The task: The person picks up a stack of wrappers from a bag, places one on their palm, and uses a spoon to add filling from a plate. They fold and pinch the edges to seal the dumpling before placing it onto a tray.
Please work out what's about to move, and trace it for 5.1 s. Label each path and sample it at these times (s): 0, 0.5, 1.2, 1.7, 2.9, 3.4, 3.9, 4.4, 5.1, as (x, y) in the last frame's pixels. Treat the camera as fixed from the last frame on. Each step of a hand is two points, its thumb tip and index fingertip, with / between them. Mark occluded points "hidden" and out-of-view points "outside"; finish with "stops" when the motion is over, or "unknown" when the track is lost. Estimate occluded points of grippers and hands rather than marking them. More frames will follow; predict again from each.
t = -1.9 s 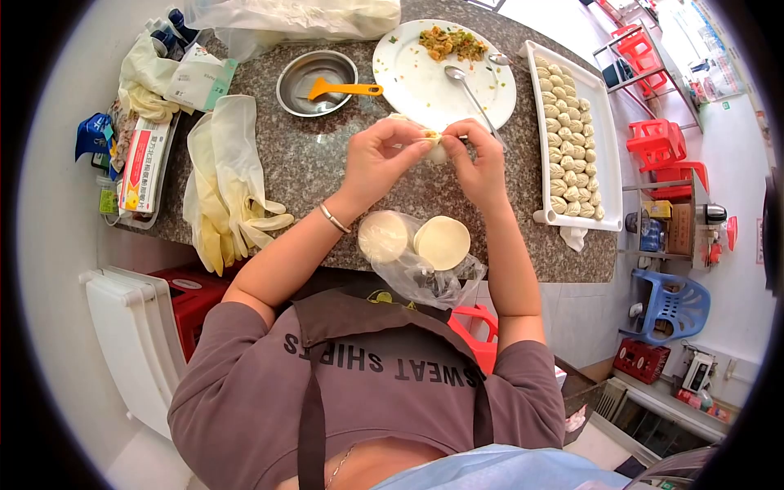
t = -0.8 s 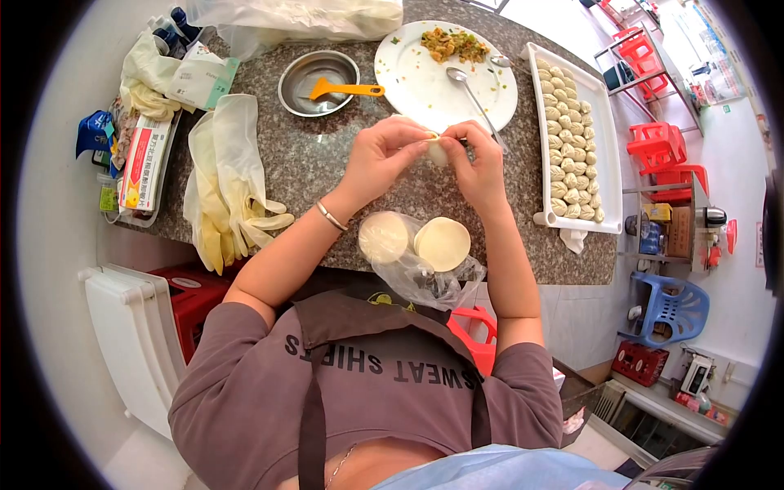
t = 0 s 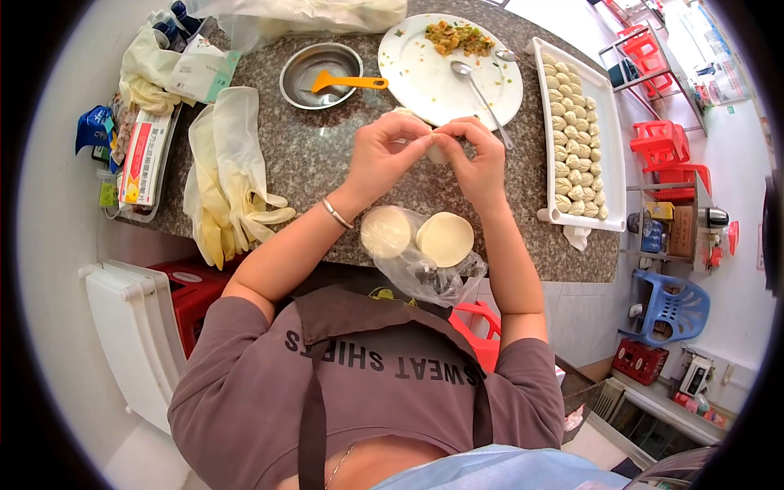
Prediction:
pleated dumpling: (436, 148) (441, 148) (432, 143) (427, 148) (435, 148) (442, 158) (589, 88) (588, 88) hidden
left hand: (428, 141)/(430, 135) (430, 146)/(433, 139) (423, 133)/(430, 130) (423, 135)/(428, 130) (422, 129)/(443, 139) (431, 134)/(438, 125) (455, 215)/(469, 190) (442, 227)/(448, 216) (446, 233)/(447, 225)
right hand: (440, 138)/(441, 135) (444, 138)/(446, 135) (443, 133)/(443, 133) (437, 136)/(439, 135) (442, 146)/(443, 127) (445, 174)/(439, 144) (592, 78)/(593, 84) (599, 84)/(597, 86) (467, 235)/(471, 219)

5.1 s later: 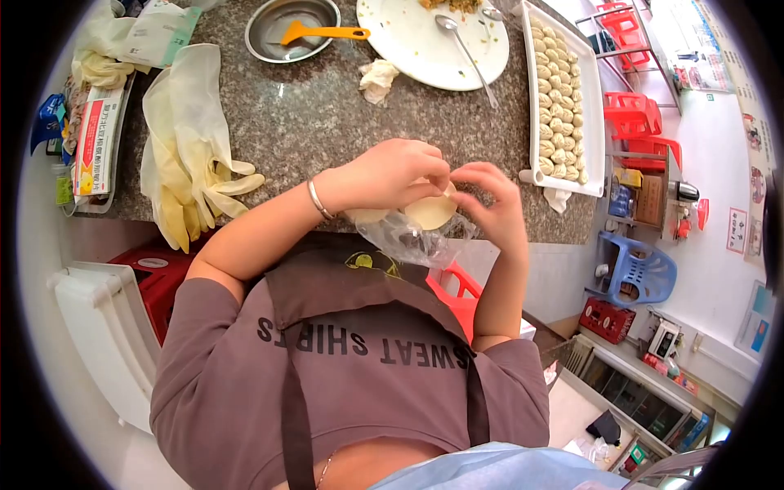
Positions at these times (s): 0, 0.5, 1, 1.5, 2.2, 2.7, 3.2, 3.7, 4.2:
dumpling wrapper / dumpling: (431, 206) (447, 202) (421, 111) (417, 117) (410, 100) (414, 90) (410, 88) (406, 93) (402, 83)
long metal spoon: (467, 55) (467, 55) (478, 9) (470, 35) (474, 60) (447, 100) (437, 73) (454, 117) (462, 113)
left hand: (434, 195)/(435, 187) (450, 186)/(452, 188) (409, 95)/(424, 94) (404, 105)/(421, 104) (391, 87)/(411, 85) (388, 70)/(414, 66) (383, 68)/(408, 63) (381, 66)/(409, 65) (377, 58)/(407, 60)
right hand: (455, 197)/(459, 180) (498, 133)/(512, 110) (492, 36)/(490, 26) (496, 67)/(490, 56) (497, 92)/(490, 81) (469, 133)/(463, 118) (468, 105)/(461, 91) (483, 150)/(473, 132) (494, 148)/(480, 134)

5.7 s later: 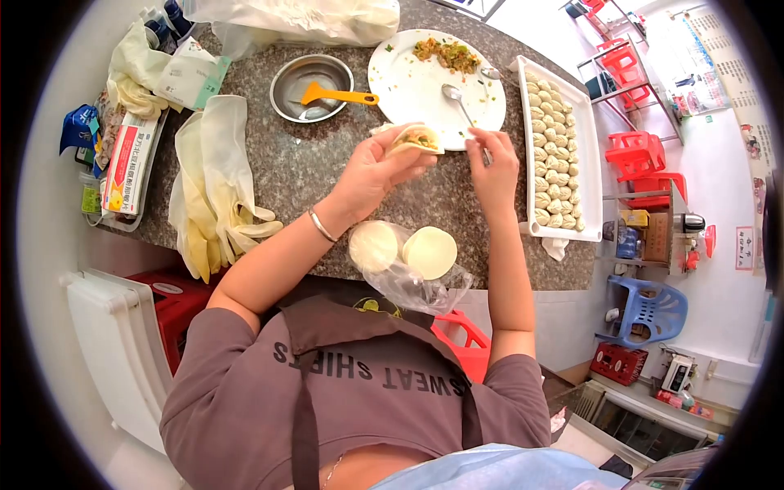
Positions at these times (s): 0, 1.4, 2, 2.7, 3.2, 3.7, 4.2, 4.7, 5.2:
dumpling wrapper / dumpling: (415, 141) (426, 147) (427, 150) (431, 154) (428, 155) (431, 161) (427, 155) (426, 155) (435, 162)
left hand: (417, 156)/(424, 128) (416, 155)/(423, 143) (420, 154)/(421, 141) (419, 159)/(419, 151) (418, 161)/(417, 150) (421, 165)/(424, 159) (418, 157)/(415, 136) (416, 156)/(417, 137) (423, 166)/(427, 156)
right hand: (479, 138)/(482, 127) (442, 151)/(441, 147) (440, 151)/(441, 148) (443, 154)/(445, 150) (437, 156)/(440, 152) (439, 159)/(439, 154) (437, 151)/(436, 149) (440, 149)/(440, 148) (442, 155)/(443, 152)

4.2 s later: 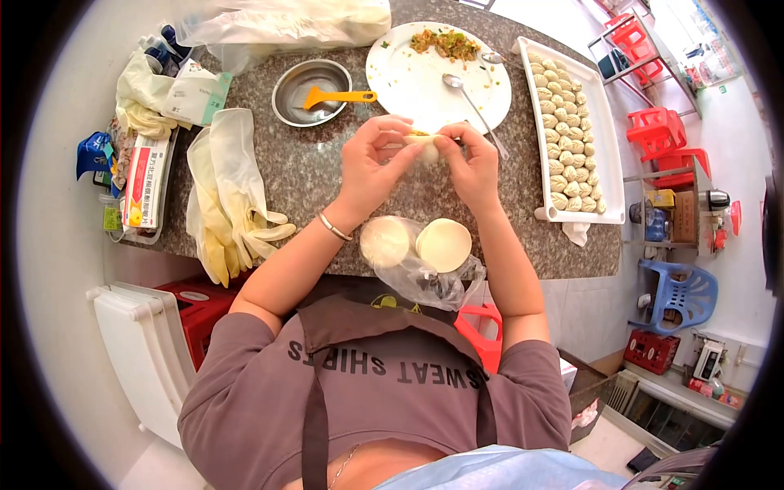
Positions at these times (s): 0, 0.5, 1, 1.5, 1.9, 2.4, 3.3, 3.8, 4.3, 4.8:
left hand: (417, 148)/(412, 127) (414, 147)/(413, 129) (423, 157)/(426, 147) (420, 151)/(421, 139) (417, 152)/(420, 142) (421, 151)/(421, 143) (417, 152)/(421, 144) (414, 144)/(420, 142) (417, 146)/(422, 140) (409, 139)/(430, 137)

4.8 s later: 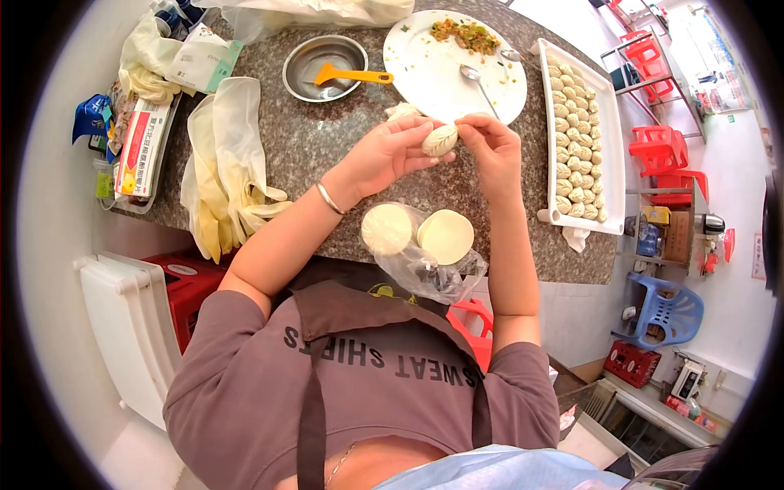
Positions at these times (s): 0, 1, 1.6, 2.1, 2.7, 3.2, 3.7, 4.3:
dumpling wrapper / dumpling: (440, 141) (574, 66) (599, 87) hidden hidden hidden hidden hidden
crumpled white tissue: (402, 113) (402, 113) (402, 113) (402, 113) (397, 129) (397, 130) (398, 127) (400, 124)
left hand: (425, 125)/(446, 126) (439, 133)/(451, 126) (437, 135)/(455, 135) (428, 129)/(437, 116) (387, 124)/(383, 122) (391, 120)/(391, 116) (427, 135)/(411, 134) (444, 242)/(454, 225)
right hand: (461, 129)/(457, 122) (577, 67)/(575, 64) (599, 73)/(595, 88) (536, 180)/(531, 169) (406, 133)/(404, 118) (400, 125)/(412, 128) (464, 230)/(465, 212) (463, 235)/(466, 229)

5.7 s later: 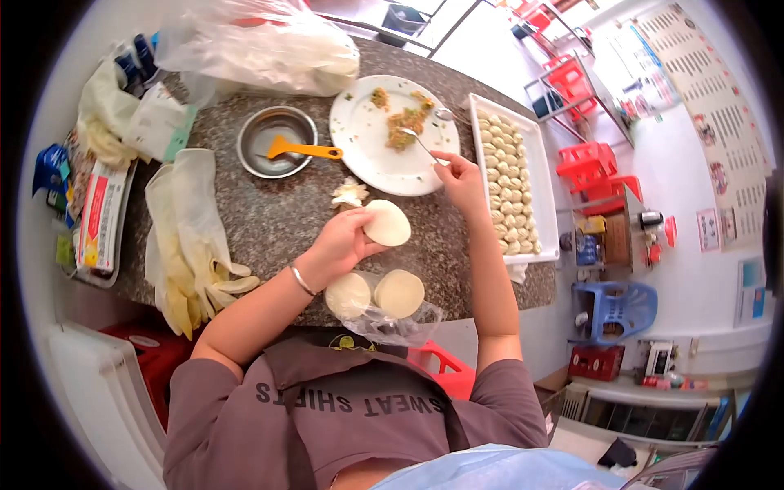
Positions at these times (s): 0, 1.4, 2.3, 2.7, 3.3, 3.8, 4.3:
round dumpling wrapper: (387, 223) (392, 233) (389, 229) (381, 219) (377, 205) (375, 199) (373, 198)
long metal spoon: (424, 147) (421, 163) (421, 163) (423, 154) (417, 170) (408, 197) (406, 199)
left hand: (374, 213)/(386, 211) (379, 217)/(396, 218) (378, 214)/(392, 212) (367, 209)/(380, 205) (360, 193)/(377, 189) (352, 182)/(372, 177) (350, 183)/(369, 175)
right hand: (437, 167)/(432, 156) (517, 126)/(513, 123) (497, 126)/(496, 116) (436, 189)/(434, 173) (439, 200)/(432, 191) (432, 225)/(424, 213) (431, 224)/(421, 214)

